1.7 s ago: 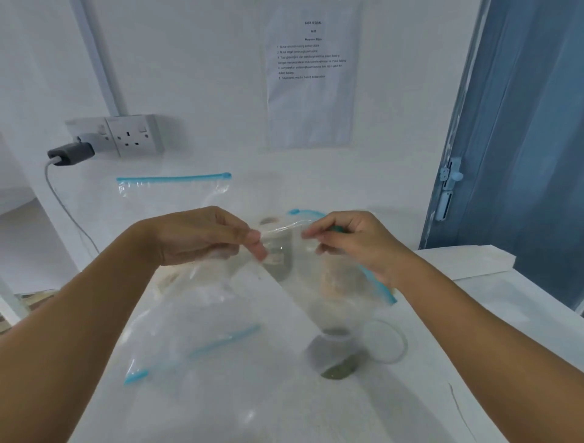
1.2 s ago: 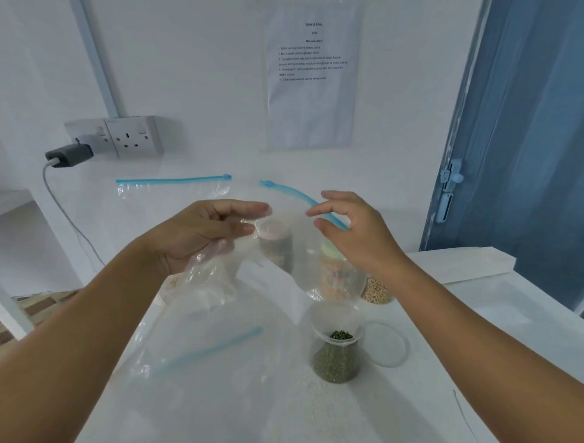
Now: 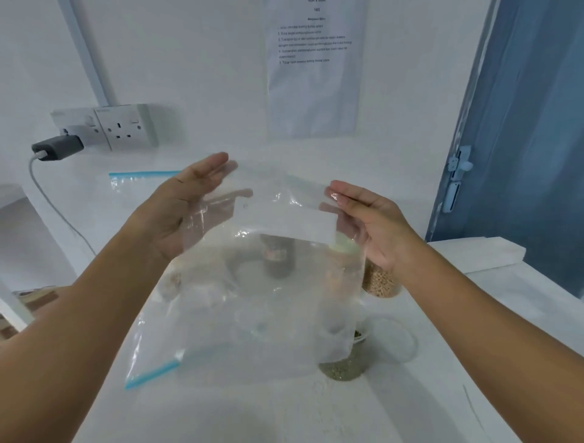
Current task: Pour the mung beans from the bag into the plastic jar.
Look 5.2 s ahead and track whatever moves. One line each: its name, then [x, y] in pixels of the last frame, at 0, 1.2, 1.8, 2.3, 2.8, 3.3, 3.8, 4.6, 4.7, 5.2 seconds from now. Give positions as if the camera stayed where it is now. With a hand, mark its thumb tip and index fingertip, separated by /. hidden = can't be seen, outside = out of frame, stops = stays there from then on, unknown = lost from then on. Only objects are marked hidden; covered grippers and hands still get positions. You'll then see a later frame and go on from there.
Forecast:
empty clear zip bag with blue seal: [269, 274] [562, 349] [548, 345] [535, 336] [524, 337] outside [539, 337] [514, 347] [515, 345] [519, 332]
left hand: [220, 175]/[226, 156] [447, 279]/[441, 265] [446, 298]/[439, 288] [435, 263]/[440, 254] [442, 264]/[447, 254] outside/[522, 273] [573, 383]/[511, 320] [576, 382]/[509, 323] [576, 360]/[511, 326] [436, 299]/[417, 279]
right hand: [338, 201]/[331, 186] [537, 278]/[520, 269] [531, 284]/[525, 282] [526, 280]/[519, 277] [523, 277]/[509, 274] [547, 287]/[516, 275] [539, 344]/[512, 310] [535, 343]/[511, 311] [538, 334]/[515, 308] [460, 327]/[437, 292]

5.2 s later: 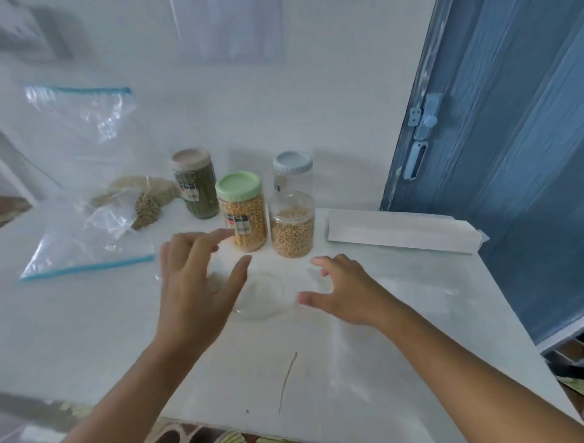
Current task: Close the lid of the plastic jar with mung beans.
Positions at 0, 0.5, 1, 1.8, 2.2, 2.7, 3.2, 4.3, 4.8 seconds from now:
clear plastic jar with mung beans: [191, 278] [199, 277] [204, 275] [176, 248] [165, 240] [161, 237] [155, 234] [135, 217] [125, 207]
clear round jar lid: [259, 295] [247, 294] [197, 239] [154, 220] [143, 214] [143, 211] [146, 212] [130, 197] [131, 198]
left hand: [244, 259]/[227, 233] [209, 288]/[169, 241] [214, 285]/[189, 235] [175, 261]/[175, 215] [167, 254]/[172, 211] [169, 254]/[170, 212] [170, 251]/[170, 210] [167, 231]/[145, 193] [169, 226]/[171, 188]
right hand: [297, 297]/[312, 258] [241, 325]/[263, 267] [174, 264]/[201, 208] [132, 239]/[160, 200] [130, 238]/[153, 197] [114, 227]/[173, 201] [132, 223]/[174, 194] [135, 195]/[172, 185] [200, 207]/[220, 169]

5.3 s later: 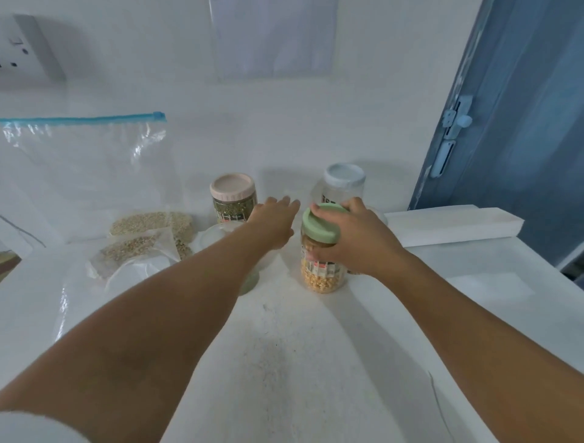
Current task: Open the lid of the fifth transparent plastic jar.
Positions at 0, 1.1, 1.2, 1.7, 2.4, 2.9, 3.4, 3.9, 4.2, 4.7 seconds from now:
clear plastic jar with mung beans: [228, 258] [228, 258] [228, 258] [228, 258] [223, 268] [231, 260] [237, 259] stops
clear round jar lid: [217, 240] [217, 240] [217, 240] [217, 240] [221, 243] [228, 240] [234, 240] stops
corn jar with green lid: [324, 248] [330, 254] [328, 252] [305, 225] [296, 213] stops
empty clear plastic jar: hidden [287, 295] [286, 295] [288, 292] [285, 287] [281, 292] [293, 302] [302, 307] [303, 307] [305, 311]
clear round jar lid: hidden [286, 272] [286, 271] [290, 269] [285, 265] [282, 270] [290, 278] [300, 284] [300, 283] [303, 289]
left hand: [292, 229]/[295, 200] [289, 309]/[298, 265] [280, 305]/[297, 263] [281, 300]/[299, 262] [244, 278]/[244, 220] [230, 269]/[228, 231] [311, 327]/[273, 255] [320, 328]/[295, 268] [320, 330]/[297, 268] [319, 333]/[299, 268]
right hand: [307, 256]/[310, 202] [328, 268]/[322, 214] [325, 263]/[318, 215] [312, 232]/[300, 198] [279, 238]/[282, 213] [261, 295]/[278, 241] [272, 305]/[294, 247] [294, 313]/[293, 255] [282, 308]/[309, 253] [298, 320]/[287, 257]

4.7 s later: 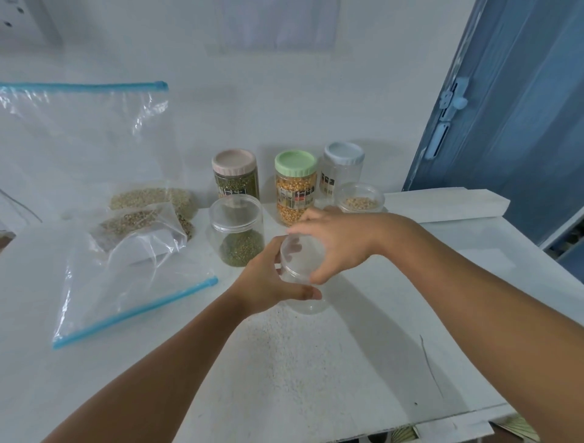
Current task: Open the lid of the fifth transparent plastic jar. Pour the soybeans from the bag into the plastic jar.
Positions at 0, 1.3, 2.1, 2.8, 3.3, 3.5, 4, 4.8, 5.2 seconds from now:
clear round jar lid: [304, 255] [367, 261] [356, 292] stops
zip bag of soybeans: [132, 265] [132, 265] [132, 265] [132, 265] [132, 265] [121, 269] [86, 229] [101, 229] [123, 246]
left hand: [319, 296]/[299, 238] [317, 296]/[299, 241] [315, 298]/[304, 240] [204, 297]/[200, 281] [78, 301]/[79, 304] [72, 306]/[76, 305] outside outside outside
right hand: [301, 281]/[288, 227] [358, 294]/[365, 236] [324, 297]/[328, 233] [309, 230]/[319, 200] [175, 282]/[174, 275] [183, 283]/[178, 283] [185, 212]/[158, 196] [169, 122]/[153, 119] [199, 136]/[181, 131]

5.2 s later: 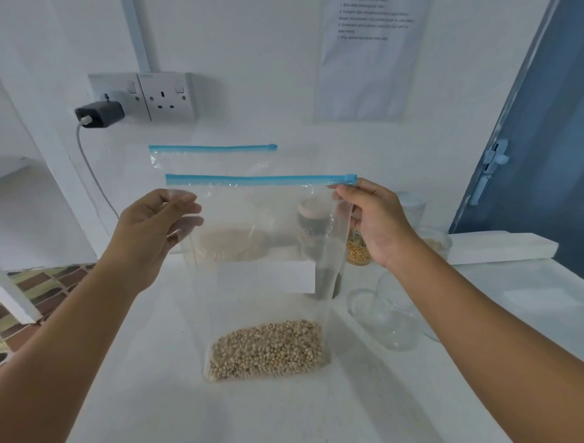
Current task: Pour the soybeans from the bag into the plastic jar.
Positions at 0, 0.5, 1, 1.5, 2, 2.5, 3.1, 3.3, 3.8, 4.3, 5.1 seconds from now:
zip bag of soybeans: [263, 276] [262, 284] [264, 286] [267, 290] [270, 291] [271, 291] [274, 296] [280, 299] [283, 295] [284, 271] [299, 268]
left hand: [188, 198]/[192, 200] [214, 182]/[187, 147] [341, 181]/[343, 180] [317, 188]/[318, 187] [221, 200]/[226, 196] [199, 198]/[208, 192] [260, 226]/[251, 236] [278, 217]/[284, 235] [263, 219]/[275, 226] [230, 174]/[231, 178] [292, 207]/[312, 204]
right hand: [338, 189]/[329, 186] [335, 192]/[329, 192] [333, 198]/[330, 198] [341, 206]/[338, 202] [350, 205]/[349, 204] [335, 201]/[344, 174] [297, 218]/[302, 219] [296, 227]/[305, 225] [283, 231]/[295, 233] [286, 176]/[286, 190] [296, 182]/[280, 183]

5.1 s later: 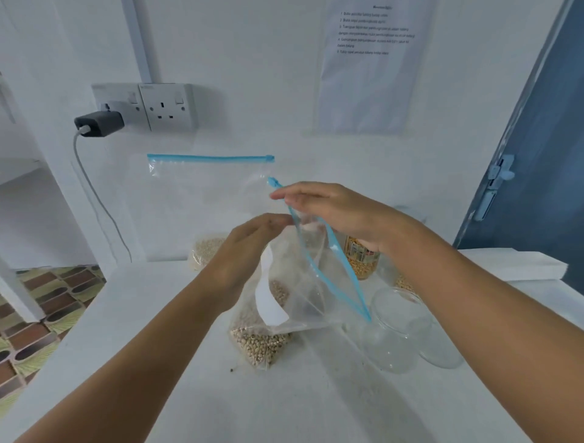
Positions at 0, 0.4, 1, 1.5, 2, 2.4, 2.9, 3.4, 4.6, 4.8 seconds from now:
zip bag of soybeans: [287, 283] [295, 288] [309, 288] [313, 298] [304, 280] [300, 292] [295, 299] [287, 300] [281, 296] [280, 296]
left hand: [280, 222]/[301, 219] [265, 260]/[279, 253] [272, 288]/[273, 289] [264, 314]/[268, 310] [228, 278]/[229, 265] [216, 282]/[219, 271] [203, 282]/[205, 275] [210, 298]/[215, 286] [196, 268]/[203, 257] [185, 258]/[191, 249]
right hand: [284, 197]/[269, 198] [315, 219]/[295, 225] [334, 218]/[315, 212] [334, 229]/[317, 219] [351, 211]/[331, 198] [347, 234]/[332, 219] [341, 242]/[336, 232] [340, 243]/[328, 233] [351, 237]/[343, 223] [350, 238]/[342, 224]

